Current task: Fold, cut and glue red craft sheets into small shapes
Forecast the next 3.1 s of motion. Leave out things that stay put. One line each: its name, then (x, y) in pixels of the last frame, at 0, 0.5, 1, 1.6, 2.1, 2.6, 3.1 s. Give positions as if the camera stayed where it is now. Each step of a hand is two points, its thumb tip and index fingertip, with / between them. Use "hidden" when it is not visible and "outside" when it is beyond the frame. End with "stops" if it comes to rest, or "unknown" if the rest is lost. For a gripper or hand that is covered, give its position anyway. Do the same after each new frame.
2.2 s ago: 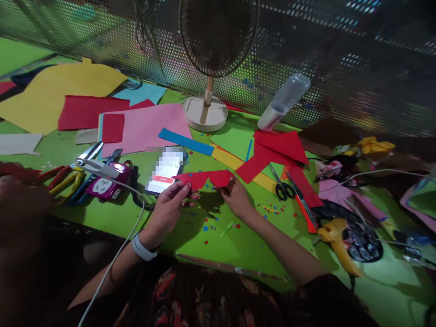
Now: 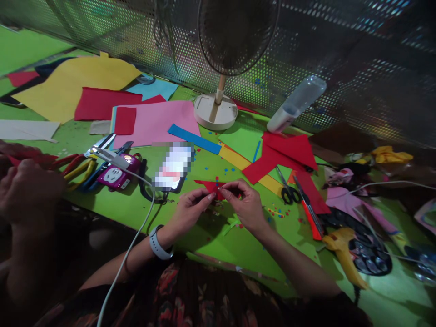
left hand: (216, 197)/(218, 195) (215, 198)/(217, 194) (214, 196)/(216, 195) (216, 197)/(217, 194) (214, 197)/(215, 194) (215, 196)/(214, 193) (208, 191)/(211, 189)

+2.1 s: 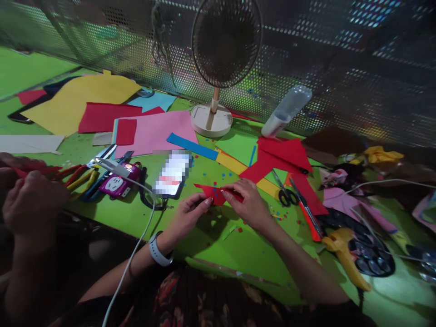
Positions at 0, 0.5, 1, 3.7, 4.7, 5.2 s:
red scalloped craft cutout: (215, 193) (209, 194) (214, 196) (220, 192) (223, 195) (224, 195)
yellow hot glue gun: (343, 248) (343, 248) (343, 248) hidden (247, 223) (247, 223)
right hand: (223, 192)/(221, 189) (218, 198)/(216, 196) (224, 195)/(220, 195) unknown

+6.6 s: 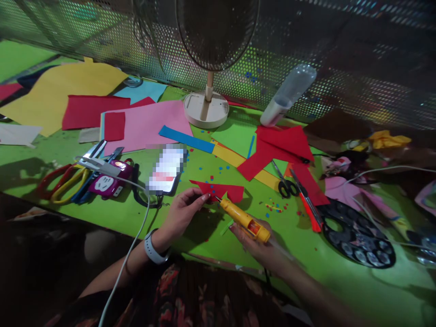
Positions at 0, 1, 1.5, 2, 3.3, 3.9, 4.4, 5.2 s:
red scalloped craft cutout: (218, 191) (212, 179) (196, 166) (199, 169) (206, 180) (207, 183) (207, 184) (212, 191)
yellow hot glue gun: (244, 220) (359, 237) (354, 235) (358, 246) stops
left hand: (209, 197)/(207, 195) (197, 190)/(192, 186) (184, 182)/(178, 179) (187, 183)/(183, 181) (201, 189)/(198, 188) (204, 192)/(200, 191) (205, 192)/(199, 188) (209, 198)/(202, 188)
right hand: (231, 227)/(241, 234) (339, 236)/(353, 242) (348, 240)/(347, 224) (213, 209)/(214, 186) (234, 189)/(220, 183) (216, 203)/(209, 182) (211, 205)/(208, 183) (223, 191)/(220, 172)

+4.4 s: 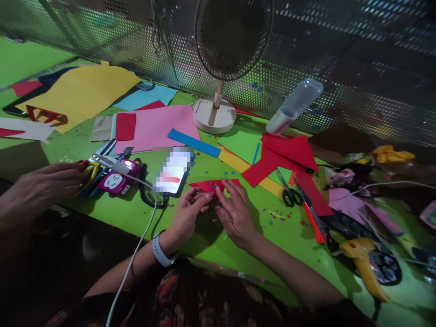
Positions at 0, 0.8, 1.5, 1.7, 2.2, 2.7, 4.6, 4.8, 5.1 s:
red scalloped craft cutout: (214, 187) (219, 194) (219, 200) (219, 202) (219, 201) (222, 200) (209, 185) (211, 187) (212, 188)
left hand: (212, 195)/(205, 191) (216, 202)/(209, 191) (213, 198)/(207, 181) (212, 198)/(204, 177) (208, 192)/(214, 184) (205, 193)/(207, 191) (216, 195)/(214, 190) stops
right hand: (217, 208)/(216, 187) (230, 195)/(228, 176) (227, 199)/(223, 183) (227, 201)/(222, 184) (228, 200)/(223, 183) (232, 199)/(225, 186) unknown

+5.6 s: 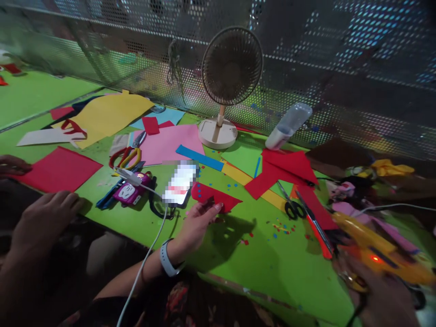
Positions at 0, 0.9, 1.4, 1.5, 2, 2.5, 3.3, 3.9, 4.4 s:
yellow hot glue gun: (378, 253) (254, 220) (251, 220) (251, 220) (249, 221) (249, 220) (248, 221) stops
left hand: (221, 206)/(219, 201) (224, 205)/(222, 200) (223, 206)/(224, 201) stops
right hand: (350, 256)/(345, 236) (244, 230)/(246, 227) (241, 230)/(243, 229) (241, 230)/(243, 229) (240, 229)/(244, 231) (240, 230)/(244, 232) (240, 231)/(245, 233) (239, 230)/(246, 235) (240, 233)/(249, 239)

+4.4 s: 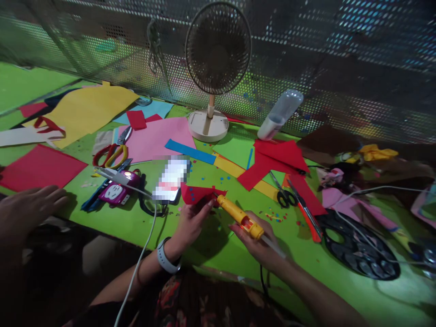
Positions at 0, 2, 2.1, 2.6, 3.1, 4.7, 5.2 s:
red scalloped craft cutout: (202, 194) (189, 181) (189, 182) stops
yellow hot glue gun: (239, 217) (356, 255) (352, 257) (352, 257) (352, 257) (352, 257) (357, 258)
left hand: (214, 203)/(217, 198) (196, 187)/(195, 184) (196, 188)/(195, 185) (195, 189)/(194, 185) (196, 190)/(194, 185) (195, 190)/(193, 186) (199, 190)/(196, 186)
right hand: (233, 226)/(241, 231) (334, 253)/(356, 231) (282, 232)/(295, 206) (207, 215)/(210, 189) (204, 214)/(207, 189) (258, 231)/(254, 212) (346, 278)/(366, 258)

